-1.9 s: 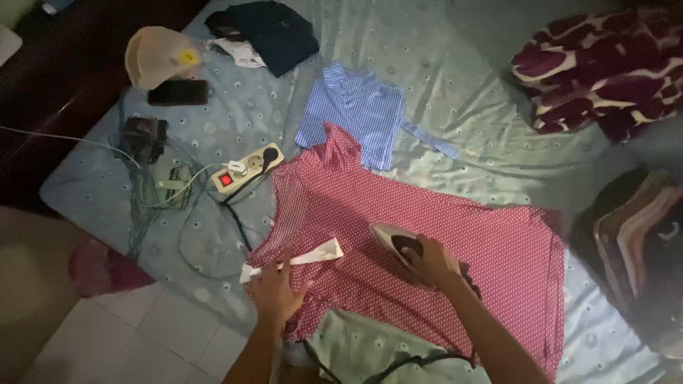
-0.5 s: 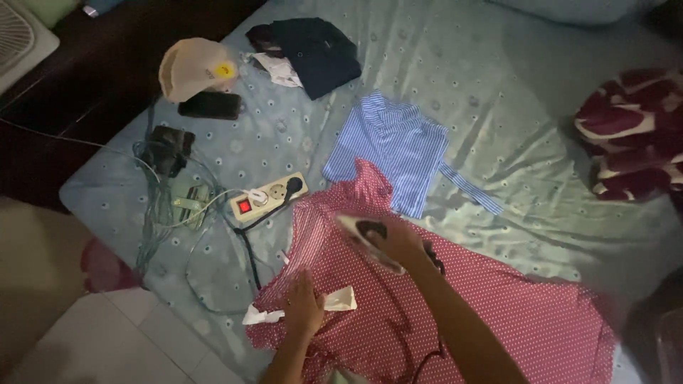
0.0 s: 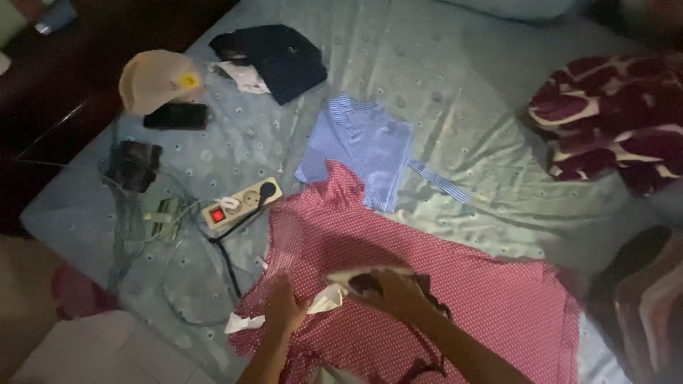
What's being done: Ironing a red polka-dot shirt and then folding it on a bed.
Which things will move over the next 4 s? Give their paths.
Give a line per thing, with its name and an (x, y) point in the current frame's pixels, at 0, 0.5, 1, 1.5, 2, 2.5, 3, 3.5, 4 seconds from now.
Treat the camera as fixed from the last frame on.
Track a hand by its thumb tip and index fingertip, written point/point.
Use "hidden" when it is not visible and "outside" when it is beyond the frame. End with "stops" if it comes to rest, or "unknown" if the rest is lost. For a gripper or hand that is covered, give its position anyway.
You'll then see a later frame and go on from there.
clothes iron: (374, 285) (471, 301) outside (554, 349) outside outside outside outside outside
left hand: (310, 300)/(284, 269) (350, 297)/(347, 264) (367, 311)/(355, 270) (364, 313)/(356, 273) (362, 312)/(350, 277) (364, 318)/(354, 284) (358, 316)/(353, 281) outside/(603, 340) outside
right hand: (361, 291)/(369, 272) (473, 285)/(486, 288) outside/(457, 371) (565, 335)/(580, 347) outside outside outside outside outside

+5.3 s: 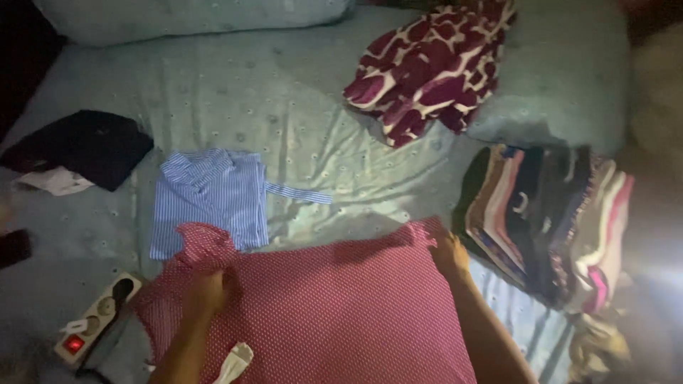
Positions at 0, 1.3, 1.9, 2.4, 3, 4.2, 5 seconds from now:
red polka-dot shirt: (315, 311) (315, 317) (323, 348) (330, 368) (344, 343) (371, 301) (311, 220)
left hand: (231, 281)/(221, 275) (172, 264)/(178, 248) (160, 292)/(146, 283) (117, 323)/(90, 299) (65, 310)/(66, 273) outside outside
right hand: (430, 247)/(430, 238) (451, 241)/(445, 235) (515, 252)/(514, 239) (555, 249)/(552, 240) (641, 227)/(630, 206) outside (661, 105)/(658, 94)

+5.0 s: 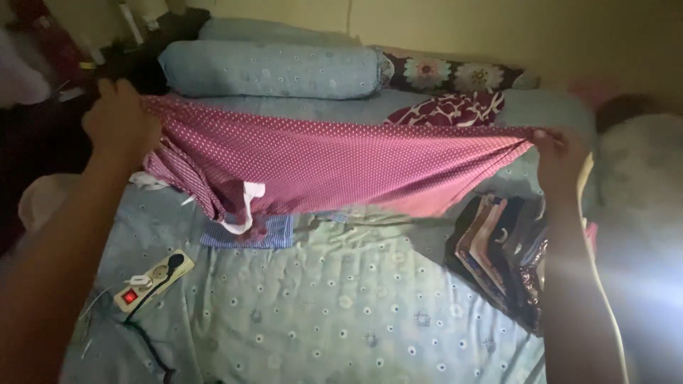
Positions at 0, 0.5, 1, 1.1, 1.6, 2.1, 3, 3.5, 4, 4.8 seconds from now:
red polka-dot shirt: (336, 165) (328, 274) (334, 318) (330, 333) (344, 305) (355, 248) (371, 147) (366, 116) (356, 132) (356, 142)
left hand: (151, 119)/(125, 99) (213, 337)/(218, 333) (342, 291)/(350, 262) (380, 285)/(374, 214) (395, 252)/(395, 249) (312, 174)/(321, 151) (272, 77)/(266, 10) outside outside outside
right hand: (539, 135)/(539, 130) (481, 255)/(482, 252) (428, 271)/(413, 270) (424, 271)/(412, 278) (461, 191)/(456, 216) (528, 121)/(501, 136) outside outside outside outside

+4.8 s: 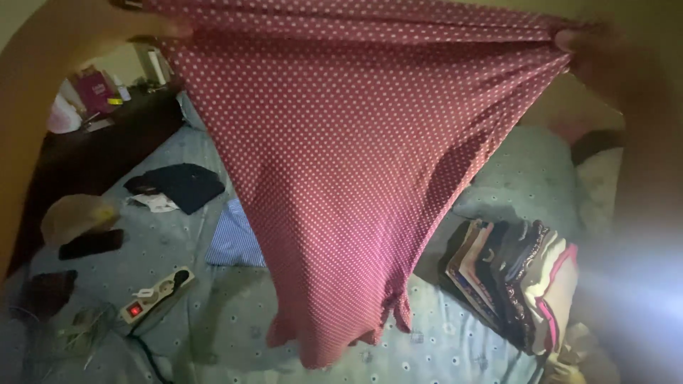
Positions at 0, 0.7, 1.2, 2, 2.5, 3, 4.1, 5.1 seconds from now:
red polka-dot shirt: (347, 165) (338, 165) (336, 163) (342, 162) (265, 163) (226, 204) (321, 317) (333, 307)
left hand: (188, 44)/(167, 1) (172, 16)/(164, 10) (182, 20)/outside (158, 38)/(141, 42) outside unknown
right hand: (561, 38)/(555, 42) (543, 49)/(547, 42) (538, 45)/(537, 46) (549, 37)/(543, 27) (397, 105)/(393, 102) (309, 229)/(296, 219) outside outside

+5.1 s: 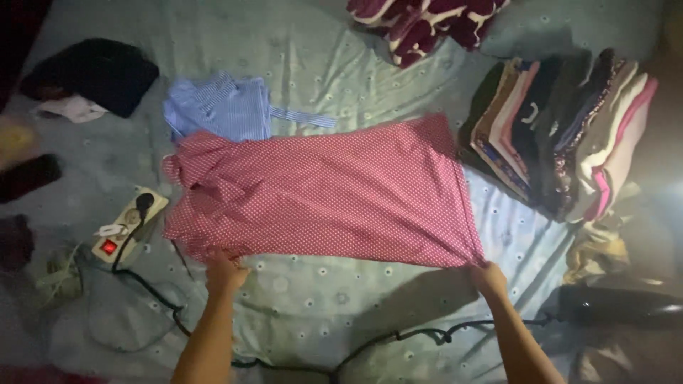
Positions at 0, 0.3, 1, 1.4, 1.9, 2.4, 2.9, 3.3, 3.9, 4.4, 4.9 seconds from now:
red polka-dot shirt: (326, 197) (325, 205) (330, 217) (328, 230) (329, 232) (333, 227) (328, 228) (323, 232) (328, 248) (328, 248) (325, 232)
left hand: (250, 262)/(222, 249) (226, 245)/(212, 253) (194, 287)/(189, 284) (190, 301)/(180, 312) (222, 294)/(201, 301) (205, 302)/(190, 308) (185, 325)/(186, 335) (219, 332)/(216, 330) (184, 320)/(178, 318) (206, 212)/(195, 200) (215, 185)/(217, 180)
right hand: (469, 263)/(476, 268) (477, 269)/(474, 278) (482, 272)/(487, 271) (491, 283)/(497, 282) (403, 284)/(411, 261) (409, 285)/(409, 267) (423, 283)/(418, 270) (449, 281)/(448, 270) (466, 310)/(458, 304) (442, 186)/(446, 173) (422, 157)/(421, 158)

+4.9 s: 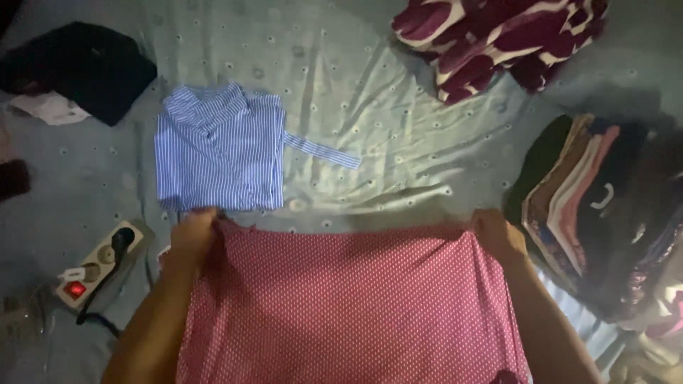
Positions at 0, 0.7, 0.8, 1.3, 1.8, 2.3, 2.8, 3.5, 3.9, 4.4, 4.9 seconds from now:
red polka-dot shirt: (347, 307) (344, 321) (347, 332) (337, 362) (338, 357) (333, 349) (348, 350) (333, 346) (327, 367) (333, 369) (338, 353)
left hand: (215, 226)/(218, 218) (205, 250)/(206, 230) (195, 264)/(197, 242) (186, 361)/(193, 328) (244, 302)/(231, 275) (245, 311)/(199, 269) (184, 296)/(167, 298) (188, 347)/(170, 334) outside/(186, 375) outside/(167, 378) (168, 360)/(166, 354)
right hand: (477, 225)/(475, 225) (496, 249)/(498, 244) (501, 261)/(504, 255) (520, 334)/(514, 319) (464, 303)/(478, 287) (454, 301)/(479, 276) (305, 339)/(300, 321) (214, 344)/(218, 333) (199, 379)/(210, 362) outside/(216, 380) (233, 357)/(239, 345)

